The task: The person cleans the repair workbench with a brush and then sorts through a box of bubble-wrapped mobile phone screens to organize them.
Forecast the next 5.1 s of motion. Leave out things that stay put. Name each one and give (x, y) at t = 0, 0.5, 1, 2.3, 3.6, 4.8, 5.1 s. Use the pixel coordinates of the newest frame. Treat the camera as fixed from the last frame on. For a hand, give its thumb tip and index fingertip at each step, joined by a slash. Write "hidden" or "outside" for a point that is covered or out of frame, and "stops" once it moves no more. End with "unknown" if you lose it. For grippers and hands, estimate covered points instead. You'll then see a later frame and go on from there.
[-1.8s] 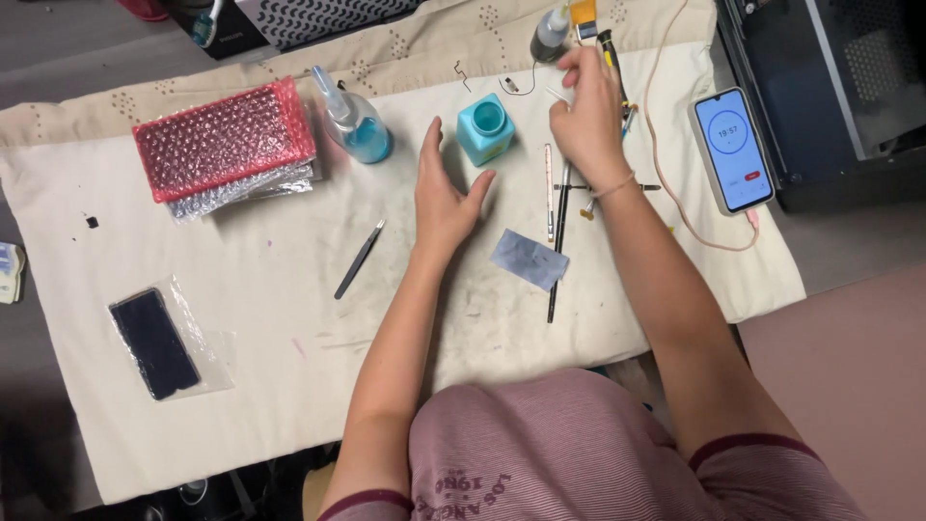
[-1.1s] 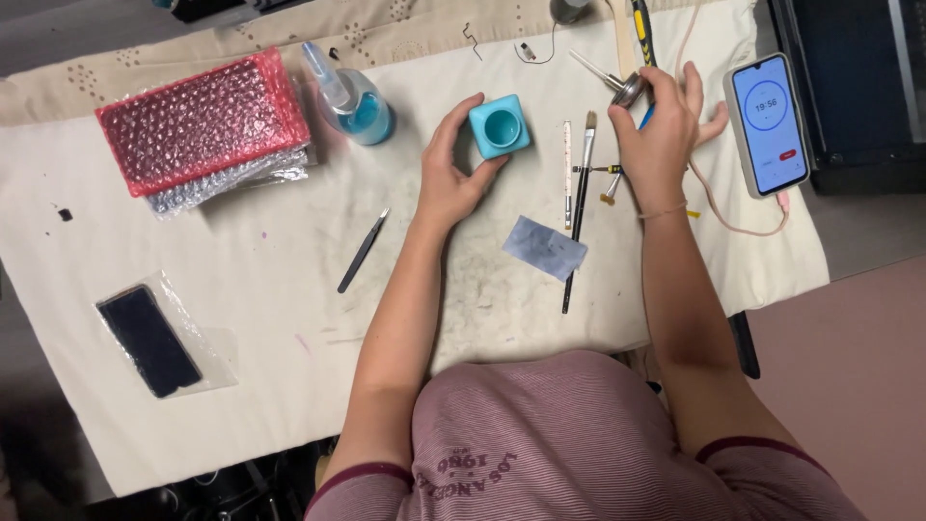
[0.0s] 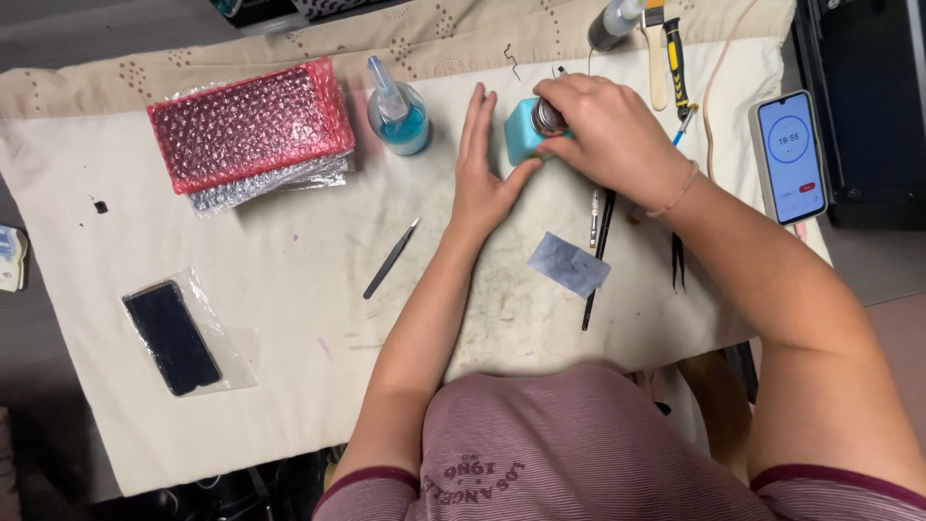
teal square bottle: (527, 132) (552, 18) (557, 26) (576, 33) stops
metal pump cap with tube: (548, 116) outside (577, 2) (585, 3) stops
thin blue-handled brush: (680, 133) (680, 133) (680, 133) (714, 52) (701, 44) (747, 66) (747, 66)
yellow and black screwdriver: (666, 193) (666, 193) (666, 193) (666, 193) (666, 193) (743, 59) (715, 59)
left hand: (540, 161)/(490, 98) (543, 166)/(520, 122) (545, 169)/(523, 126) (532, 159)/(523, 135) stops
right hand: (543, 148)/(540, 93) (562, 22)/(589, 0) (581, 49)/(599, 20) (675, 88)/(683, 95) (686, 55)/(694, 58) (717, 75)/(728, 74) (702, 76)/(709, 78)

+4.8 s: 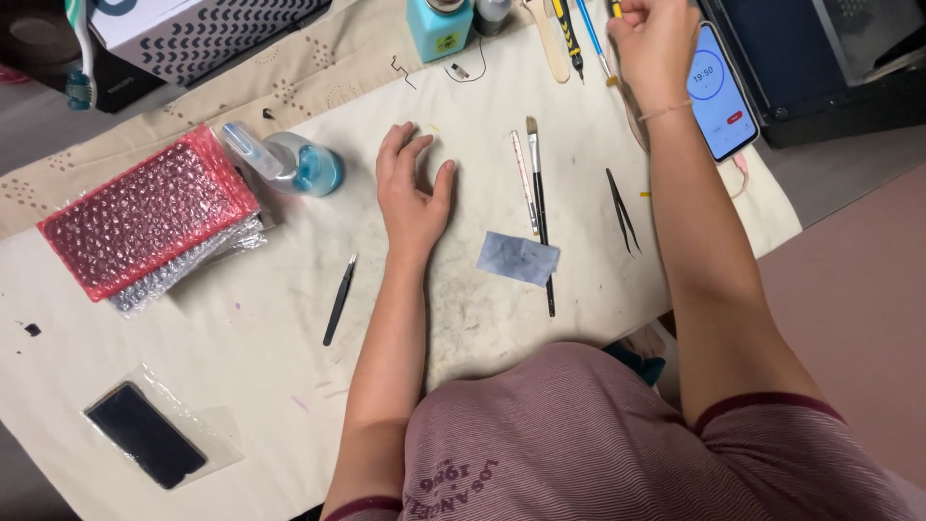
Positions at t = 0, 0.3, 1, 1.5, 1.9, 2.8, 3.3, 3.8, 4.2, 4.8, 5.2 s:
yellow and black screwdriver: (616, 12) (594, 17) (604, 42) stops
black curved tweezers: (621, 208) (621, 208) (621, 208) (552, 71) (521, 24) (529, 54) stops
long black paintbrush: (541, 214) (541, 214) (541, 214) (541, 214) (541, 214) (544, 217) (612, 73) (618, 39) (616, 37) (633, 98) (633, 98)
thin white pencil-like tool: (524, 182) (524, 182) (524, 182) (524, 182) (524, 182) (524, 182) (524, 182) (524, 182) (524, 182) (533, 163) (550, 71)
right hand: (616, 21)/(626, 19) (604, 25)/(609, 27) (627, 226)/(642, 217) (569, 107)/(565, 96) (545, 58)/(536, 55) (542, 232)/(555, 224) (620, 101)/(618, 81) (621, 31)/(634, 43) (623, 45)/(616, 44) (550, 203)/(556, 197) (564, 112)/(558, 112)

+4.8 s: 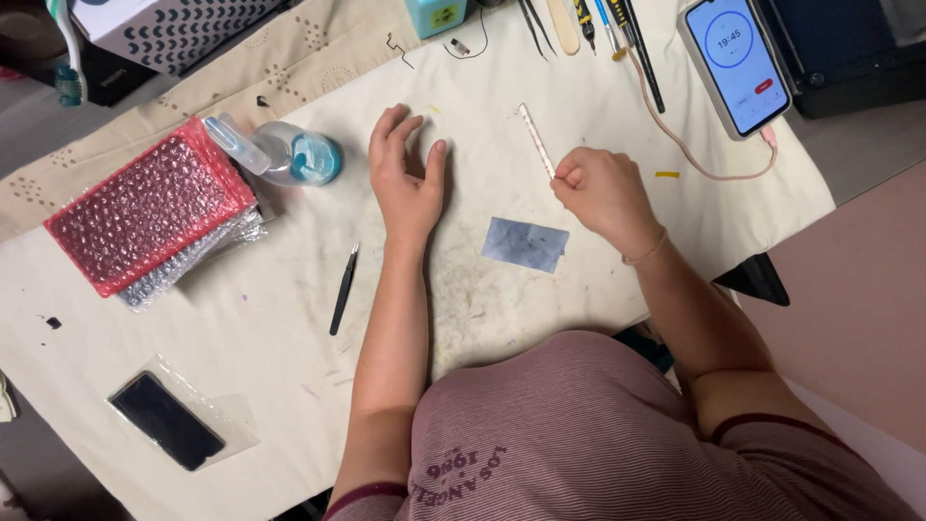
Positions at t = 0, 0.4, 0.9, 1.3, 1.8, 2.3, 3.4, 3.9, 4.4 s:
thin white pencil-like tool: (537, 142) (552, 41) (521, 14) (522, 17) (524, 22) stops
black straight tweezers: (344, 289) (344, 289) (344, 289) (344, 289) (450, 276) (522, 134) (538, 7) stops
small grey-blue cloth: (525, 245) (525, 245) (525, 245) (525, 245) (525, 245) (525, 245) (525, 245) (484, 220) (321, 80)
left hand: (438, 140)/(418, 119) (438, 142)/(421, 120) (440, 140)/(423, 118) (428, 212)/(415, 189) (451, 292)/(448, 280) (489, 220)/(474, 178) (440, 190)/(457, 165) (359, 197)/(396, 166) (378, 180)/(404, 163)
right hand: (555, 184)/(562, 177) (569, 86)/(562, 86) (536, 35)/(532, 40) (518, 77)/(524, 71) (483, 287)/(470, 262) (552, 168)/(552, 156) (562, 52)/(573, 48) (506, 205)/(508, 197) (348, 61)/(312, 38)

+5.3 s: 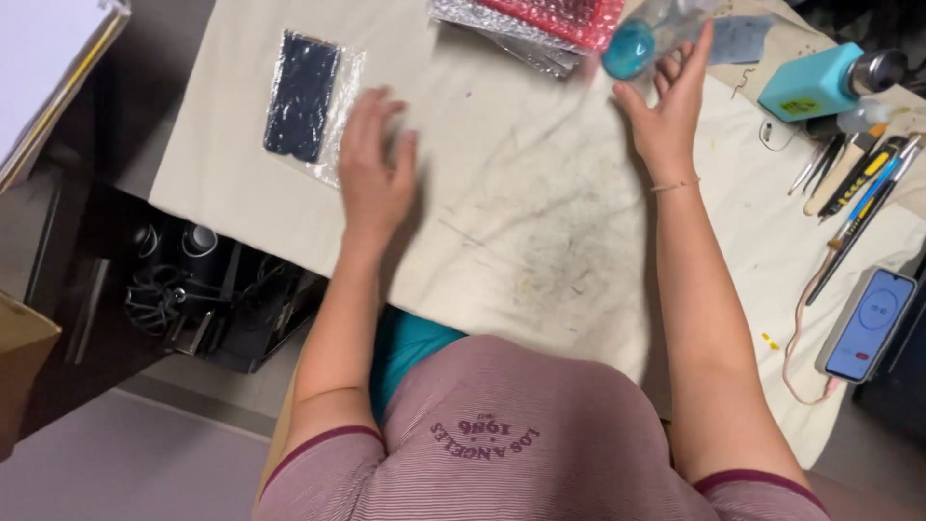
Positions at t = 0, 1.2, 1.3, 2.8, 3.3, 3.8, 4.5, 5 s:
clear spray bottle of blue liquid: (644, 39) (641, 77) (641, 77) hidden hidden hidden hidden hidden
phone screen in clear plastic sleeve: (302, 97) (291, 3) outside stops
wide wooden brush with orange bristles: (841, 171) (858, 250) (804, 249) (291, 337) (294, 307) (355, 328) (663, 186) (705, 220)
right hand: (615, 84)/(710, 25) (858, 274)/(861, 274) (816, 271)/(819, 270) (307, 324)/(303, 319) (320, 283)/(318, 279) (375, 315)/(375, 308) (664, 209)/(658, 189) (678, 213)/(682, 200)

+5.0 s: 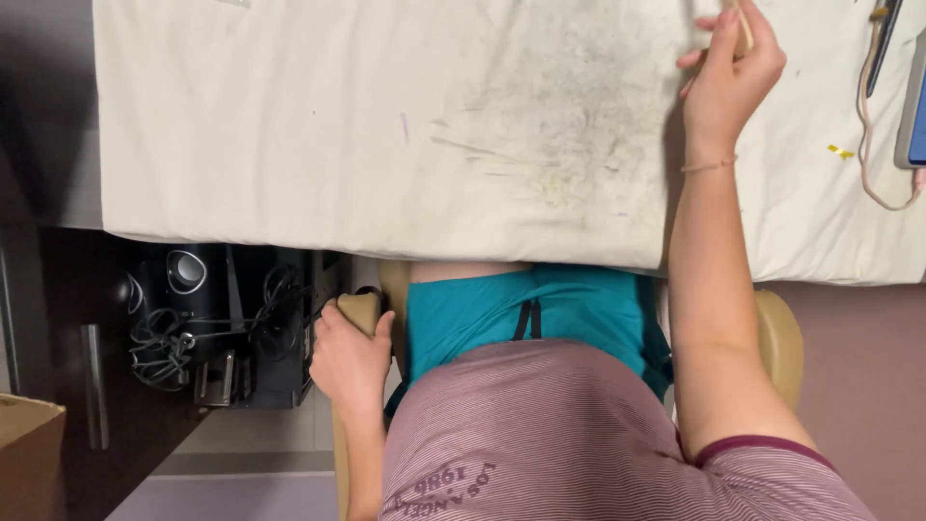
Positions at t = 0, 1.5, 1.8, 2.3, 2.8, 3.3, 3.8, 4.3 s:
wide wooden brush with orange bristles: (739, 22) (848, 55) (577, 251) (610, 235) (760, 238) (637, 262) (776, 280) (804, 195)
left hand: (391, 313)/(331, 305) (402, 303)/(336, 313) (391, 304)/(334, 316) (401, 299)/(340, 295) (346, 251)/(373, 232) (312, 255)/(360, 228) (320, 263)/(348, 219) (314, 262)/(347, 216)
right hand: (709, 19)/(707, 5) (823, 41)/(835, 59) (625, 230)/(595, 222) (656, 246)/(636, 225) (731, 257)/(738, 250) (696, 265)/(675, 243) (830, 289)/(798, 276) (813, 223)/(793, 206)

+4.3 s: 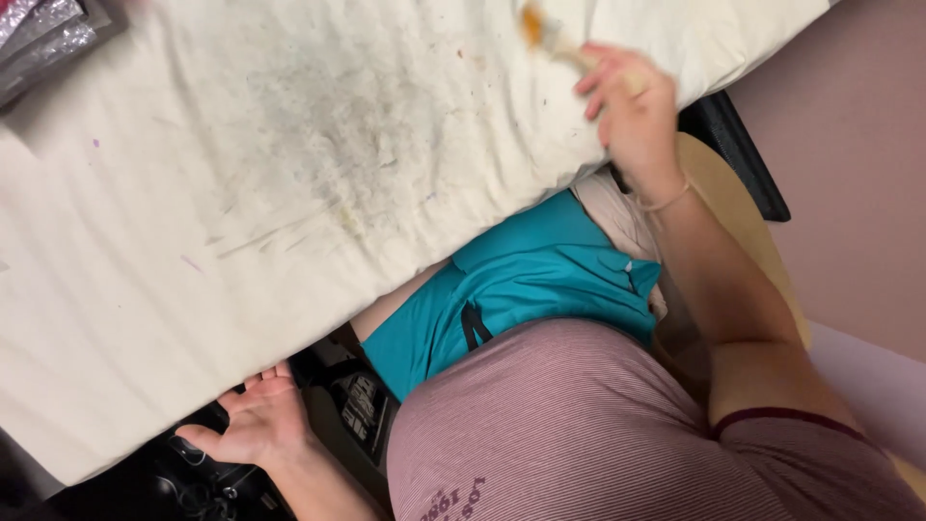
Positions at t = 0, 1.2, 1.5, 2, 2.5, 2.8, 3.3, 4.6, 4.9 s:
wide wooden brush with orange bristles: (576, 55) (432, 140) (382, 34) (265, 89) (158, 372) (126, 292) (129, 280) hidden (116, 465)
left hand: (178, 429)/(205, 359) (182, 433)/(209, 361) (179, 448)/(208, 375) (173, 470)/(190, 393) (154, 459)/(157, 393) (150, 489)/(140, 435) (141, 493)/(134, 436) (111, 479)/(107, 457) (103, 464)/(126, 442)
right hand: (602, 79)/(579, 70) (441, 172)/(454, 176) (395, 74)/(402, 99) (246, 110)/(233, 83) (147, 342)/(157, 340) (117, 279)/(123, 277) (118, 266)/(132, 266) unknown

